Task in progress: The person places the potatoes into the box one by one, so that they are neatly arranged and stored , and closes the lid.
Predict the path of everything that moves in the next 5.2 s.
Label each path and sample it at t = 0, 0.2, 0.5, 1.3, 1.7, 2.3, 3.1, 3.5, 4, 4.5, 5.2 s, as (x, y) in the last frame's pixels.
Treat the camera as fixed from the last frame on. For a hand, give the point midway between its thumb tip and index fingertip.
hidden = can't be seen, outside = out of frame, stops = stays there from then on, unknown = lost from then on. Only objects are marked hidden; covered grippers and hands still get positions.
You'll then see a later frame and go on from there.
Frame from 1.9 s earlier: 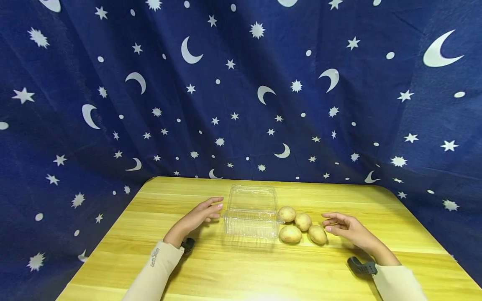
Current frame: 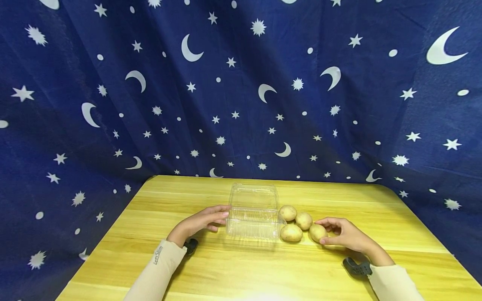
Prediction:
yellow potato: (318, 233) (318, 233) (320, 232) (321, 227) (321, 224) (317, 222) (309, 221) (305, 221) (299, 222) (294, 222) (288, 221)
left hand: (234, 212) (234, 212) (233, 213) (235, 218) (235, 219) (235, 222) stops
right hand: (325, 235) (325, 235) (327, 233) (329, 227) (328, 224) (323, 223) (316, 223) (311, 223) (306, 223) (300, 223) (293, 222)

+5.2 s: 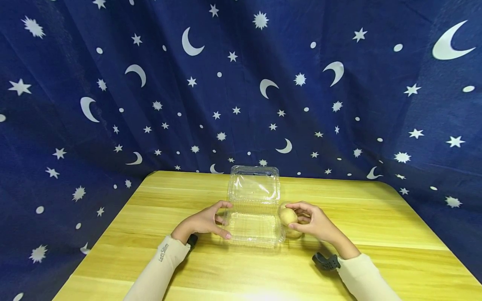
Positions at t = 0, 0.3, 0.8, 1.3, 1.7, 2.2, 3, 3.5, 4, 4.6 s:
yellow potato: (288, 217) (286, 217) (281, 218) (276, 218) (271, 218) (266, 218) (258, 218) (255, 217) (250, 218) (245, 222)
right hand: (294, 219) (291, 219) (287, 220) (281, 219) (276, 220) (272, 221) (263, 220) (259, 218) (255, 220) (249, 224)

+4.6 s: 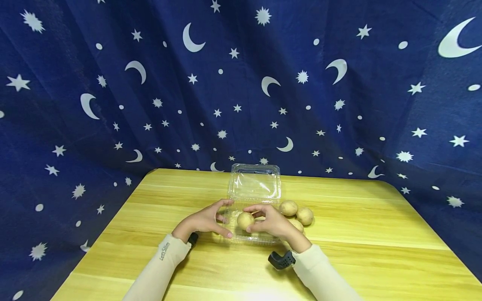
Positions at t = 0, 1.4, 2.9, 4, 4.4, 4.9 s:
yellow potato: (246, 221) (238, 227) stops
right hand: (250, 222) (245, 231) (244, 229) (250, 219) (258, 213) (266, 213)

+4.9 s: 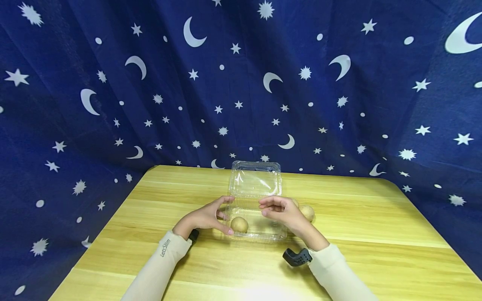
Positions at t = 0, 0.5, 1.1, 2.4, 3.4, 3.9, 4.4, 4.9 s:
right hand: (267, 211) (275, 209) (284, 207) (311, 198) (314, 209) (312, 213) stops

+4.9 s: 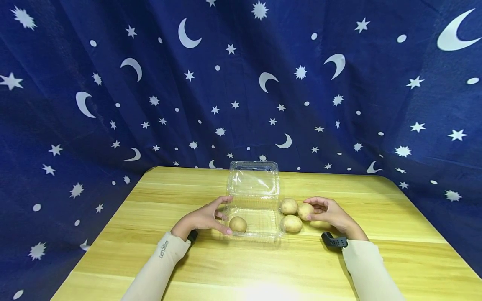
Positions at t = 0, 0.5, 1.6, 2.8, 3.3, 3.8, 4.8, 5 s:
yellow potato: (306, 212) (305, 208) (295, 203) (282, 203) (277, 204) (271, 204) (262, 205) (260, 205)
right hand: (312, 212) (312, 209) (303, 204) (288, 205) (282, 205) (276, 206) (266, 206) (264, 206)

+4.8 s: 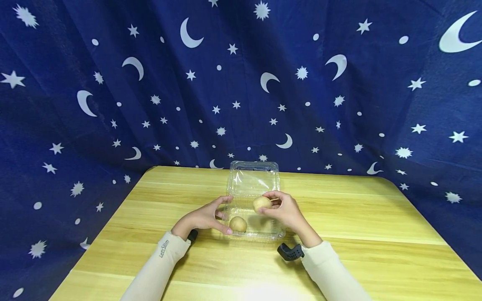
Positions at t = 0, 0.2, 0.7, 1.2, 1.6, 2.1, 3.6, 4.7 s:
yellow potato: (263, 205) (261, 205) (255, 205) (251, 206) (248, 206) (245, 207) (238, 210) (240, 210)
right hand: (267, 206) (264, 206) (259, 206) (255, 206) (252, 206) (251, 209) (247, 212) (252, 209)

